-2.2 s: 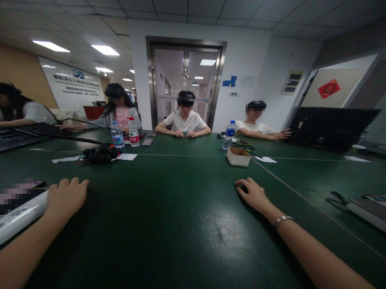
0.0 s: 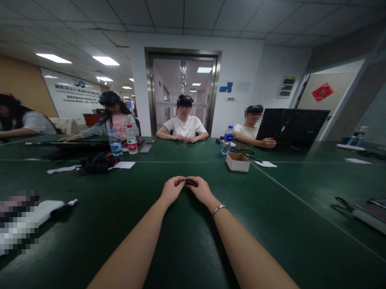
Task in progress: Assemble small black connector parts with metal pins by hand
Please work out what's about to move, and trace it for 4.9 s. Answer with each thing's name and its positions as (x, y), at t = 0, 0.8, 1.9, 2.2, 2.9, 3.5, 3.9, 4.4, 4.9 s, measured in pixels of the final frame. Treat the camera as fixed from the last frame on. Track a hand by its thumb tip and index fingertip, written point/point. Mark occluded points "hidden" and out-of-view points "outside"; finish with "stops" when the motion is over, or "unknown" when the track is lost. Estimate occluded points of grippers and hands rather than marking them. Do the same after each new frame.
left hand: (184, 182)/(187, 180) (185, 183)/(186, 181) (184, 182)/(184, 180) (184, 183)/(185, 180) (183, 181)/(182, 176) (186, 182)/(183, 182) (185, 182)/(183, 182) (185, 183)/(184, 181) (184, 179)/(181, 185)

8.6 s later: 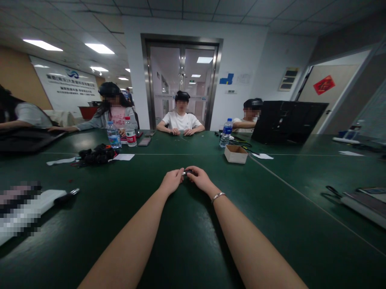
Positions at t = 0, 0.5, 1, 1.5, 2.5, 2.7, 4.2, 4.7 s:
small black connector housing: (189, 172) (190, 172) (189, 173) (190, 172) (189, 172) (190, 171) (222, 175) (281, 182)
silver cylindrical metal pin: (184, 173) (184, 173) (183, 173) (183, 172) (184, 172) (184, 171) (218, 174) hidden
left hand: (183, 169)/(184, 179) (184, 170)/(183, 176) (182, 169)/(182, 178) (181, 168)/(182, 174) (184, 170)/(183, 175) (184, 172)/(184, 172) (140, 179)/(142, 167) (93, 192)/(83, 188)
right hand: (187, 174)/(185, 171) (186, 175)/(185, 171) (187, 175)/(185, 172) (187, 174)/(185, 171) (187, 174)/(186, 171) (187, 173)/(186, 170) (218, 177)/(215, 170) (274, 180)/(279, 179)

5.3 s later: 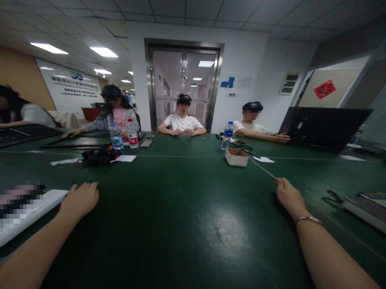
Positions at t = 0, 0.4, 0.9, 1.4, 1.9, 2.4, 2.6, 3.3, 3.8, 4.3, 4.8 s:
silver cylindrical metal pin: hidden hidden hidden (112, 185) (177, 174) (182, 170) (182, 170) (183, 172) stops
right hand: (276, 179)/(273, 184) (276, 178)/(273, 184) (274, 181)/(273, 188) (268, 185)/(274, 184) (191, 186)/(191, 184) (185, 181)/(184, 176) (186, 181)/(189, 177) (189, 179)/(187, 174) stops

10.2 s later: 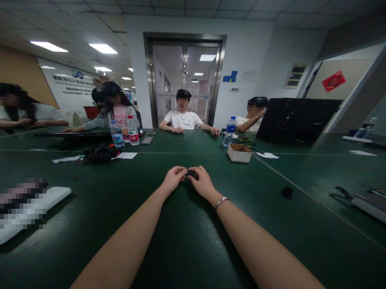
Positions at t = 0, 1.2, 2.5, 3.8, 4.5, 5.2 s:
left hand: (189, 171)/(186, 169) (188, 169)/(185, 182) (184, 167)/(183, 179) (184, 166)/(188, 170) (103, 181)/(99, 187) (106, 178)/(102, 184)
right hand: (189, 176)/(187, 171) (189, 178)/(186, 172) (188, 178)/(185, 173) (185, 177)/(189, 162) (251, 167)/(257, 163) (252, 162)/(251, 155)

